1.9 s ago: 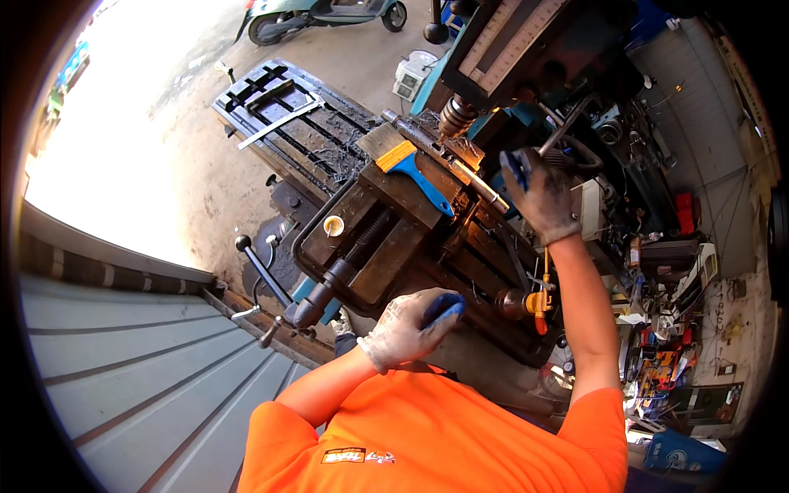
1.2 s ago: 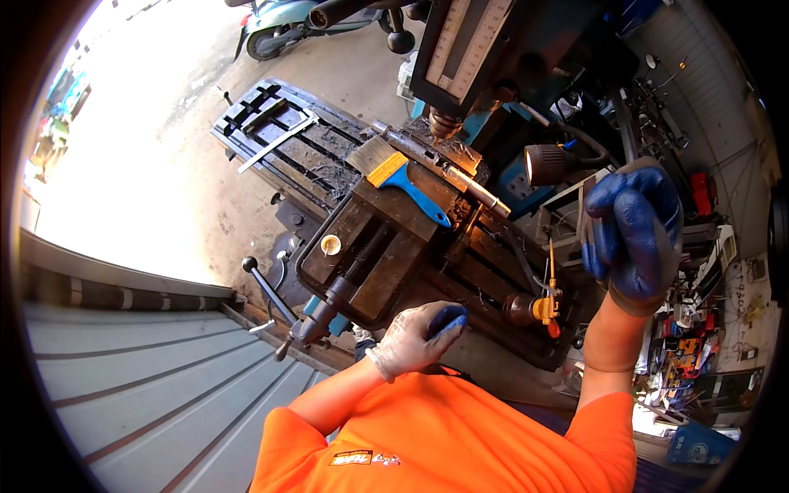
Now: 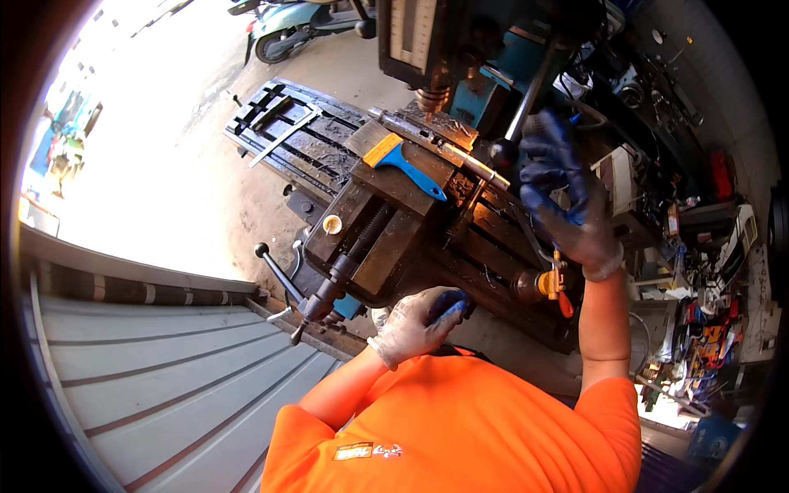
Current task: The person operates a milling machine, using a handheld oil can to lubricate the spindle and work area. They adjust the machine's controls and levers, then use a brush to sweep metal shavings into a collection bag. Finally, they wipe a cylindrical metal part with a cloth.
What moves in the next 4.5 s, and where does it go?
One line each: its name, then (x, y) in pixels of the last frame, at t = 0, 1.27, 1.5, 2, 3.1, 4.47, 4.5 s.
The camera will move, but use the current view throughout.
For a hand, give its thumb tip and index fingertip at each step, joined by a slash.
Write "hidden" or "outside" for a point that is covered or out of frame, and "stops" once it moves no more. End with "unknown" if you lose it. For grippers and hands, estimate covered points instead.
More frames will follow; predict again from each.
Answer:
metal table-feed crank handle: hidden (578, 318) (576, 319) (570, 339) (576, 310) hidden hidden
left hand: (457, 311)/(459, 296) (363, 296)/(363, 288) (382, 285)/(389, 272) (375, 343)/(376, 346) (407, 350)/(399, 356) (397, 344)/(388, 351) (398, 346)/(389, 354)
right hand: (535, 189)/(547, 126) (565, 325)/(569, 314) (561, 324)/(564, 303) (563, 349)/(560, 345) (570, 334)/(576, 329) (550, 311)/(555, 303) (546, 311)/(551, 303)

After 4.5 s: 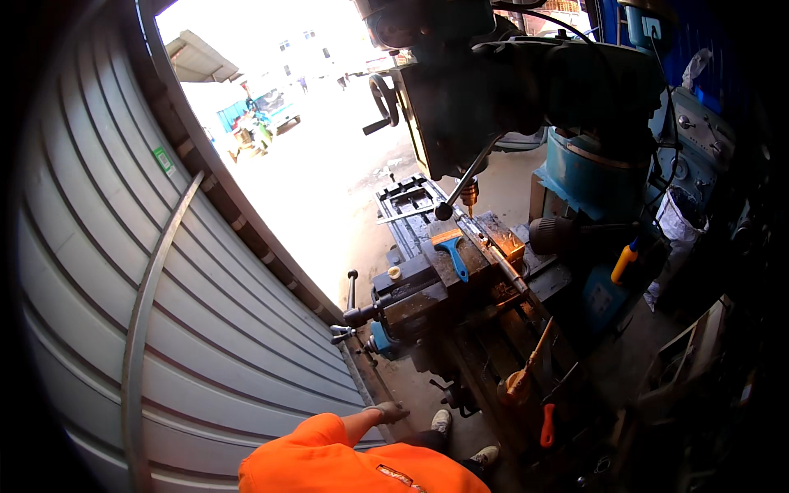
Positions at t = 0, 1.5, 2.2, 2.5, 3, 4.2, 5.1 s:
steel feed lever with black ball knob: (466, 179) (466, 179) (466, 179) (449, 176) (452, 154) (480, 183) (480, 183)
metal table-feed crank handle: hidden outside outside outside hidden hidden (576, 466)
left hand: (411, 409)/(402, 413) (402, 414)/(397, 415) (408, 314)/(417, 297) (416, 226)/(416, 203) (452, 228)/(459, 217) (547, 274)/(535, 227) (448, 343)/(464, 318)
right hand: (557, 453)/(569, 448) (581, 476)/(589, 474) outside outside outside (564, 219)/(560, 217) (642, 400)/(649, 389)

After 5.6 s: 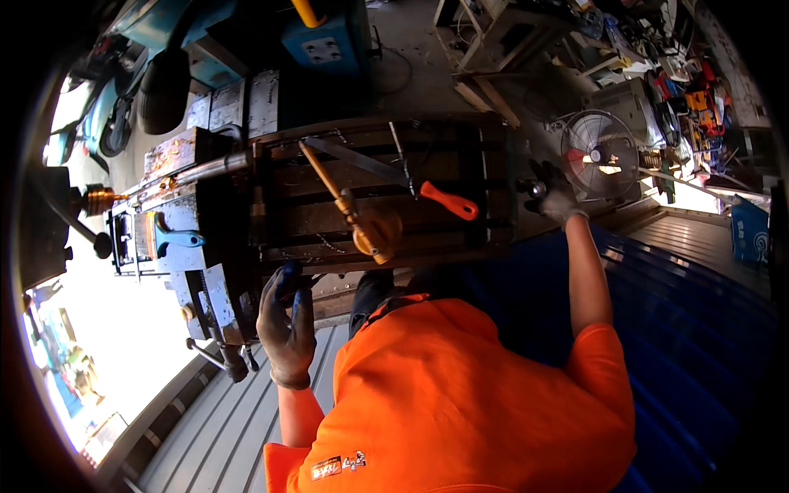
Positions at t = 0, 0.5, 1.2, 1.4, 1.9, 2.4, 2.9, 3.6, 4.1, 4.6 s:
blue-handled paintbrush with orange band: (166, 237) (166, 237) (166, 237) (166, 237) (166, 237) (166, 237) (166, 237) (165, 225) (328, 221) (307, 209)
vise handle bar with ball end: (207, 355) (207, 355) (207, 355) (207, 355) (207, 355) (207, 355) (207, 355) (232, 351) (238, 363) (242, 361)
metal table-feed crank handle: (535, 190) (538, 163) (543, 185) hidden hidden hidden hidden hidden hidden hidden
left hand: (302, 294)/(290, 269) (361, 297)/(348, 274) (379, 287)/(362, 262) (382, 291)/(363, 267) (353, 317)/(329, 294) (215, 371)/(203, 358) (180, 332)/(173, 325) (197, 332)/(199, 329) (209, 346)/(209, 340) (236, 372)/(226, 363)
right hand: (528, 198)/(535, 165) (544, 171)/(551, 166) (539, 192)/(545, 186) (519, 162)/(524, 151) (496, 182)/(499, 170) (526, 201)/(527, 189) (309, 203)/(280, 157) (208, 248)/(205, 223) (342, 257)/(352, 251) (273, 294)/(261, 271)

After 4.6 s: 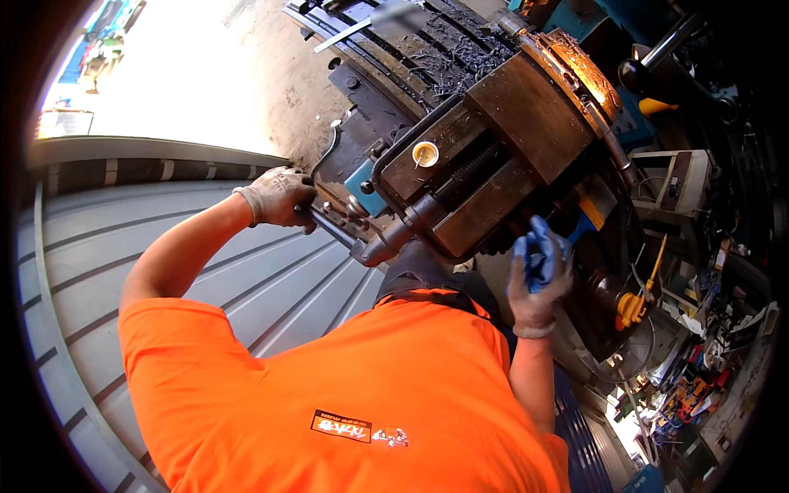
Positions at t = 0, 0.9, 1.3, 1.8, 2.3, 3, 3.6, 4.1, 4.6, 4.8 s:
shiny metal shaft with drilled holes: (542, 58) (542, 58) (542, 58) (542, 58) (542, 58) (542, 58) (525, 45) (522, 46) (536, 54) (536, 54)
smooth metal cylinder: (613, 148) (613, 148) (613, 148) (613, 148) (613, 148) (613, 148) (618, 206) stops
vise handle bar with ball end: (328, 226) (324, 231) (335, 217) (342, 240) (358, 240) (396, 247) stops
left hand: (309, 228)/(305, 209) (304, 230)/(297, 222) (315, 218)/(309, 208) (336, 233)/(340, 226) (368, 235)/(367, 232) (312, 180)/(305, 169) (487, 43)/(508, 21) (490, 41)/(499, 31) (442, 34)/(448, 1) (311, 89)/(318, 75)
right hand: (520, 244)/(539, 223) (422, 229)/(431, 206) (422, 223)/(431, 204) (419, 225)/(430, 212) (419, 236)/(427, 218) (549, 315)/(561, 288) (606, 222)/(612, 195) (604, 222)/(611, 198) (612, 224)/(618, 195) (645, 224)/(653, 203)

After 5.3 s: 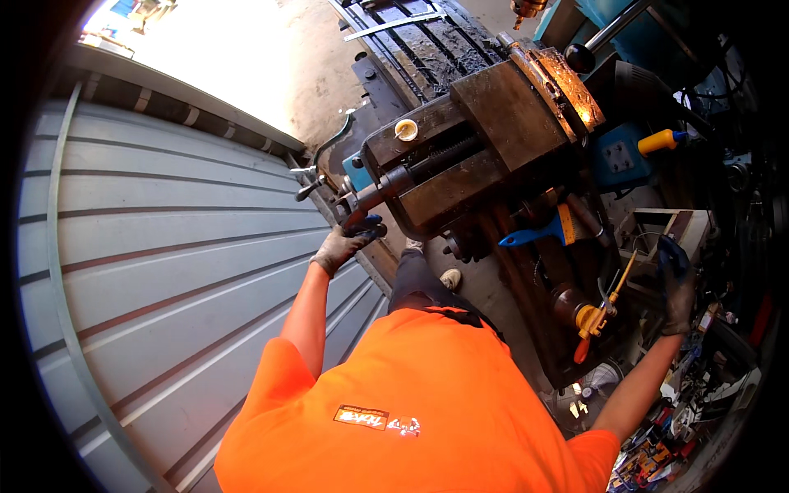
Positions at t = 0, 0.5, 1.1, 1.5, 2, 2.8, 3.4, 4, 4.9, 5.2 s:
blue-handled paintbrush with orange band: (551, 229) (551, 229) (551, 229) (551, 229) (551, 229) (551, 229) (551, 229) (536, 216) (534, 252) (687, 284)
shiny metal shaft with drilled holes: (530, 68) (530, 68) (530, 68) (530, 68) (451, 29) (450, 20) (416, 20) (426, 71) (529, 158) (566, 183)
vise handle bar with ball end: (359, 224) (297, 249) (345, 212) (348, 198) (348, 198) (348, 198) hidden hidden hidden hidden
left hand: (373, 237)/(377, 227) (275, 240)/(314, 247) (356, 204)/(355, 187) (332, 174)/(332, 168) (431, 1)/(458, 7) (433, 8)/(433, 2) (367, 34)/(370, 28) (354, 94)/(360, 83) (473, 148)/(478, 152) (505, 186)/(499, 175)
right hand: (665, 255)/(665, 240) (655, 246)/(654, 230) (653, 250)/(658, 229) (583, 187)/(585, 151) (604, 233)/(615, 196) (587, 222)/(601, 208) (641, 242)/(654, 233) (496, 256)/(491, 244) (542, 288)/(553, 276) (716, 327)/(719, 310)

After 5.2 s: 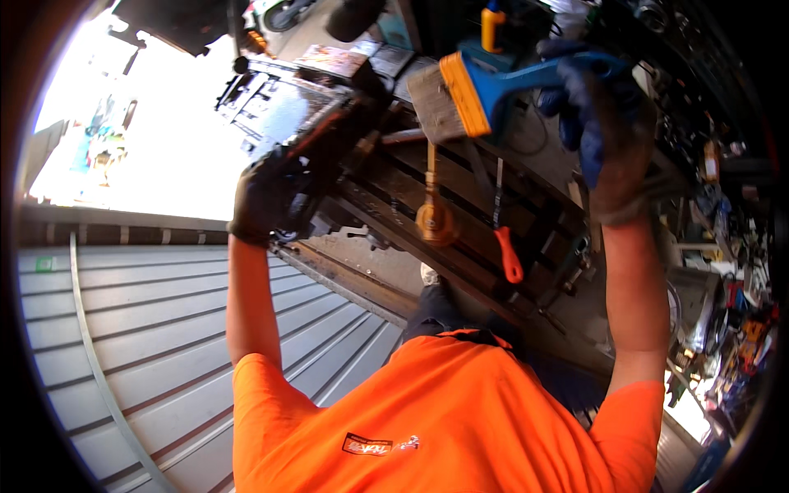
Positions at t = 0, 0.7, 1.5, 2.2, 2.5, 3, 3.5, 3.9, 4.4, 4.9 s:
blue-handled paintbrush with orange band: (499, 89) (706, 185) (705, 169) (684, 110) (672, 77) (653, 53) (627, 18) outside stops
shiny metal shaft with drilled holes: (313, 131) (480, 104) (666, 93) (610, 2) outside outside outside outside stops
left hand: (292, 166)/(295, 162) (374, 166)/(369, 143) (593, 88)/(589, 90) (578, 8)/(578, 12) outside/(570, 1) outside outside outside outside outside
right hand: (570, 76)/(551, 58) (731, 216)/(725, 209) (724, 186)/(721, 182) (701, 126)/(697, 118) (687, 88)/(683, 80) (670, 61)/(664, 57) (640, 21)/(636, 21) outside outside outside

